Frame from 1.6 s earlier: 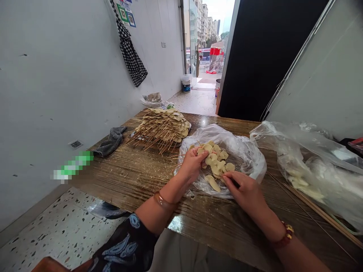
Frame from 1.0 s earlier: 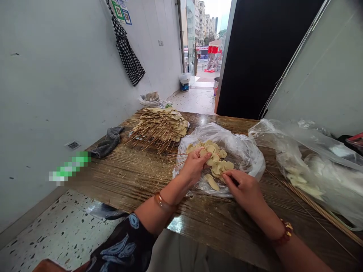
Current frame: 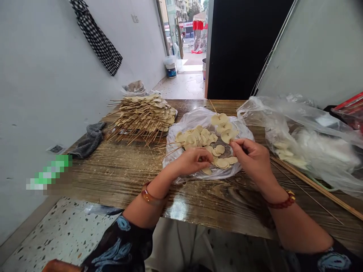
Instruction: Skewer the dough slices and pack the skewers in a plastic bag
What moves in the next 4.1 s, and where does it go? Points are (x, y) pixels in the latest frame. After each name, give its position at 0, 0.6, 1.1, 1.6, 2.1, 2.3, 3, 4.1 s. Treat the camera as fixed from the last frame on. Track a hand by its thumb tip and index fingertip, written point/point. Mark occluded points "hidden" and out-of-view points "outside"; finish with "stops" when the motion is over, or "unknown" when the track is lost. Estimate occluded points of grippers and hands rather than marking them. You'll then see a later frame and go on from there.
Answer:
bamboo skewer with dough slices: (223, 128) (221, 130) (215, 136) (202, 152) stops
pale dough slice: (211, 159) (203, 151) (194, 139) (176, 129) (176, 128) (177, 129) (183, 133) (177, 132)
left hand: (211, 166)/(214, 164) (209, 152)/(208, 157) (198, 141)/(196, 141) (177, 130)/(176, 130) (177, 129)/(176, 130) (178, 131)/(178, 130) (183, 133)/(183, 132) (177, 132)/(174, 132)
right hand: (232, 144)/(229, 148) (231, 146)/(227, 151) (227, 150)/(224, 153) (218, 163)/(215, 165) stops

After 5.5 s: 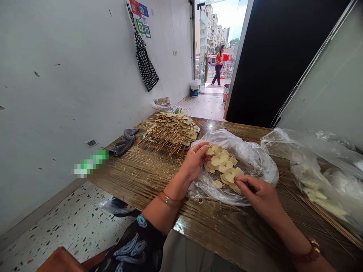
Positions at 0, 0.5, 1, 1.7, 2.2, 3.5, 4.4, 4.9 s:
bamboo skewer with dough slices: (225, 167) (226, 169) (228, 166) (244, 149) (241, 153) (226, 171) stops
pale dough slice: (210, 150) (213, 152) (219, 151) (239, 139) (235, 141) hidden hidden hidden
pale dough slice: hidden hidden hidden hidden (230, 165) (203, 147) (205, 148) (206, 149)
left hand: (210, 147)/(210, 145) (217, 152)/(215, 155) (220, 154)/(219, 155) (242, 193)/(248, 190) (232, 164)/(229, 164) (206, 147)/(204, 145) stops
right hand: (238, 183)/(234, 184) (237, 183)/(233, 184) (239, 181)/(235, 182) (255, 170)/(249, 173) (252, 172)/(248, 175) (240, 184)/(236, 186) stops

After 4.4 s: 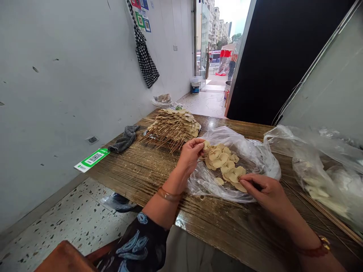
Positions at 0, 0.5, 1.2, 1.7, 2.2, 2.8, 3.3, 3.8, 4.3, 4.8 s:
bamboo skewer with dough slices: (227, 168) (227, 167) (228, 165) (225, 165) stops
pale dough slice: (206, 145) (208, 146) (211, 148) (210, 147) (212, 141) (211, 141) (211, 141) (213, 139) (211, 148) (215, 149)
left hand: (207, 145)/(206, 143) (208, 146)/(208, 143) (214, 147)/(211, 141) (216, 147)/(215, 148) (222, 152)/(228, 151) (223, 152)/(227, 153) (224, 153)/(227, 155) (231, 159)/(234, 161) (210, 141)/(212, 143) (217, 147)/(219, 149)
right hand: (242, 181)/(238, 183) (243, 180)/(238, 183) (242, 179)/(238, 183) (238, 181)/(233, 181) stops

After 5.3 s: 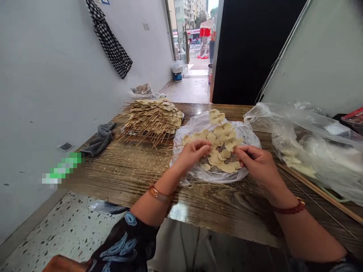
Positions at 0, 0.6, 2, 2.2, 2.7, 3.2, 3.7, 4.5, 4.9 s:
bamboo skewer with dough slices: (224, 131) (225, 130) (210, 152) stops
pale dough slice: hidden (215, 155) (179, 130) (178, 130) (179, 130) (180, 131) (180, 131) (183, 131) (187, 132)
left hand: (211, 148)/(212, 147) (214, 161)/(216, 164) (179, 130)/(176, 127) (178, 130)/(175, 128) (181, 130)/(179, 129) (181, 131)/(180, 130) (179, 132)/(178, 130) (184, 133)/(179, 132) (188, 134)/(183, 135)
right hand: (235, 151)/(232, 154) (236, 149)/(233, 154) (227, 165)/(225, 169) stops

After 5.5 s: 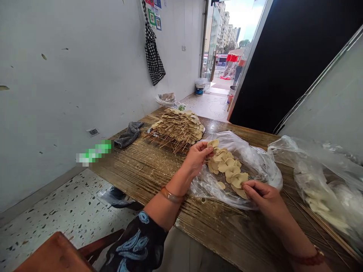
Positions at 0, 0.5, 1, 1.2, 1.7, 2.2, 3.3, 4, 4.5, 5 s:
left hand: (215, 148)/(213, 146) (215, 145)/(215, 146) (222, 152)/(220, 147) (226, 156)/(222, 149) (226, 156)/(222, 149) (228, 158)/(223, 152) (213, 144)/(212, 145) (215, 145)/(212, 147) (219, 149)/(216, 145) (220, 151)/(218, 147)
right hand: (244, 186)/(241, 192) (243, 186)/(238, 189) (242, 185)/(238, 187) (242, 184)/(239, 187) (242, 184)/(238, 187) (241, 184)/(238, 188) (239, 186)/(237, 190) (238, 186)/(234, 189) stops

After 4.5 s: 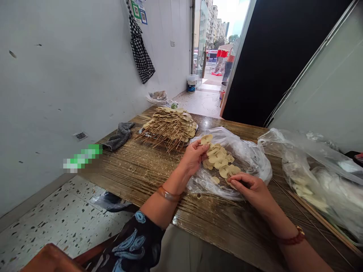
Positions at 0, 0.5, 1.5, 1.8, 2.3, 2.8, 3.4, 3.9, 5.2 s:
bamboo skewer with dough slices: (221, 160) (219, 159) (218, 159) (208, 154) (212, 153) (215, 144) (187, 127) (189, 127) hidden
left hand: (211, 145)/(208, 142) (212, 147)/(210, 143) (189, 133)/(194, 136) (186, 133)/(192, 135) (186, 148)/(188, 144) (180, 169)/(181, 172) (189, 151)/(185, 152) (188, 149)/(187, 149) (244, 194)/(244, 199)
right hand: (231, 181)/(228, 183) (229, 180)/(226, 183) (219, 178)/(222, 180) (209, 164)/(213, 168) (191, 158)/(194, 164) (184, 161)/(182, 166) (269, 229)/(258, 220) (270, 234)/(258, 225) (296, 204)/(296, 205)

